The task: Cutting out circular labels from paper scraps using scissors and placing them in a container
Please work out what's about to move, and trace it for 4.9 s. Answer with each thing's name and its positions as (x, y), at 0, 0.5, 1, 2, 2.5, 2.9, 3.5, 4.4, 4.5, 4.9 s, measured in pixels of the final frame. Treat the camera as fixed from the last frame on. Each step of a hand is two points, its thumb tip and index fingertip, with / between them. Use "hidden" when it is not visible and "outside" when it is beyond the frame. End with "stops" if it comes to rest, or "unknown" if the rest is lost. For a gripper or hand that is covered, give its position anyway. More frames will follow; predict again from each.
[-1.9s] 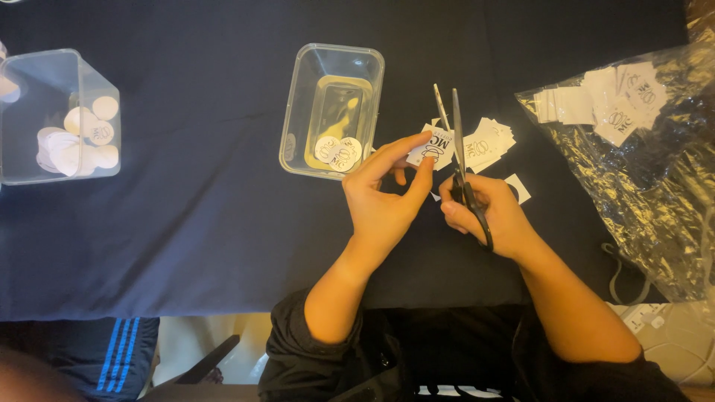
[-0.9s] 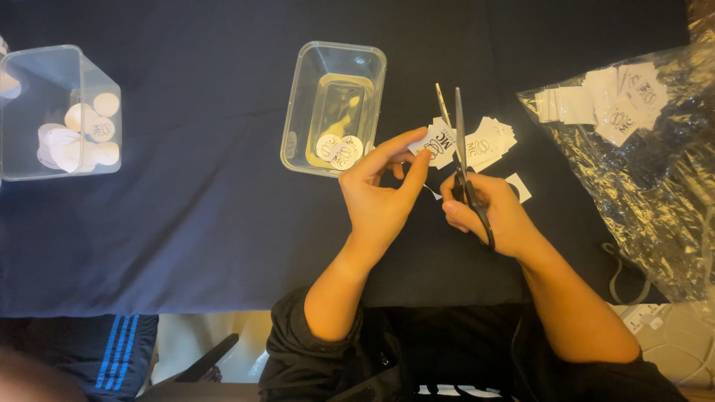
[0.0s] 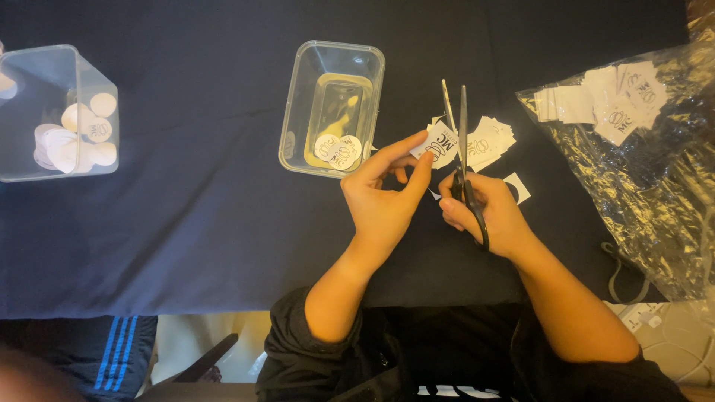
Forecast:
black-handled scissors: (461, 169) (460, 169) (461, 169) (461, 167) (457, 173) (449, 179) (455, 175) stops
white paper label with MC logo: (439, 145) (435, 146) (436, 147) (422, 145) (425, 146) (426, 143) (433, 148) stops
left hand: (428, 156)/(421, 133) (424, 153)/(419, 131) (425, 155)/(422, 133) (410, 146)/(407, 117) (413, 140)/(412, 129) (424, 149)/(411, 127) (432, 155)/(420, 131) stops
right hand: (438, 202)/(439, 204) (440, 202)/(443, 208) (440, 202)/(443, 208) (439, 200)/(440, 206) (435, 207)/(436, 210) (428, 212)/(430, 215) (432, 206)/(433, 210) stops

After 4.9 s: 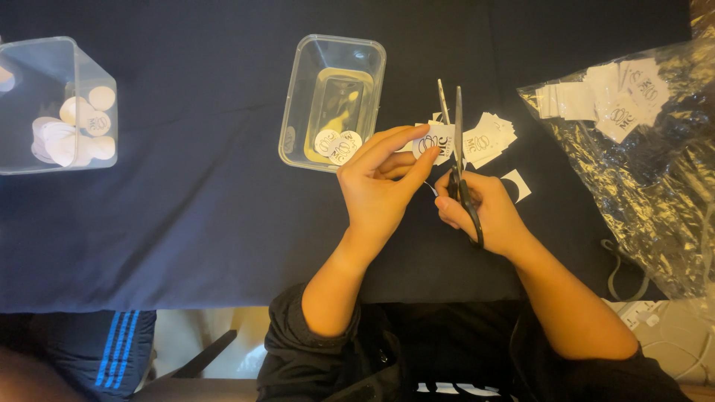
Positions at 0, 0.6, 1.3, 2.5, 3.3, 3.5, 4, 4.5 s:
left hand: (433, 152)/(420, 127) (430, 148)/(420, 124) (432, 149)/(427, 127) (426, 141)/(416, 125) (407, 149)/(426, 135) (371, 264)/(429, 145) (440, 153)/(430, 133) (443, 154)/(432, 134)

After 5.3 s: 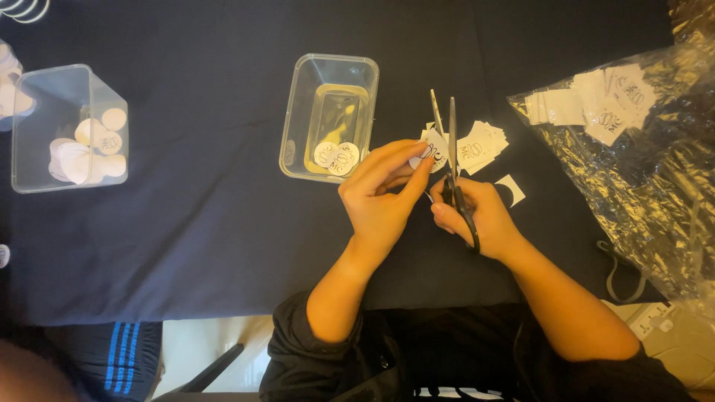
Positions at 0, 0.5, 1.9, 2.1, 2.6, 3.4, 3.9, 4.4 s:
left hand: (429, 161)/(418, 141) (425, 157)/(416, 140) (426, 164)/(412, 143) (422, 164)/(410, 142) (414, 156)/(407, 138) (420, 160)/(412, 133) (418, 158)/(404, 128) (415, 158)/(405, 132)

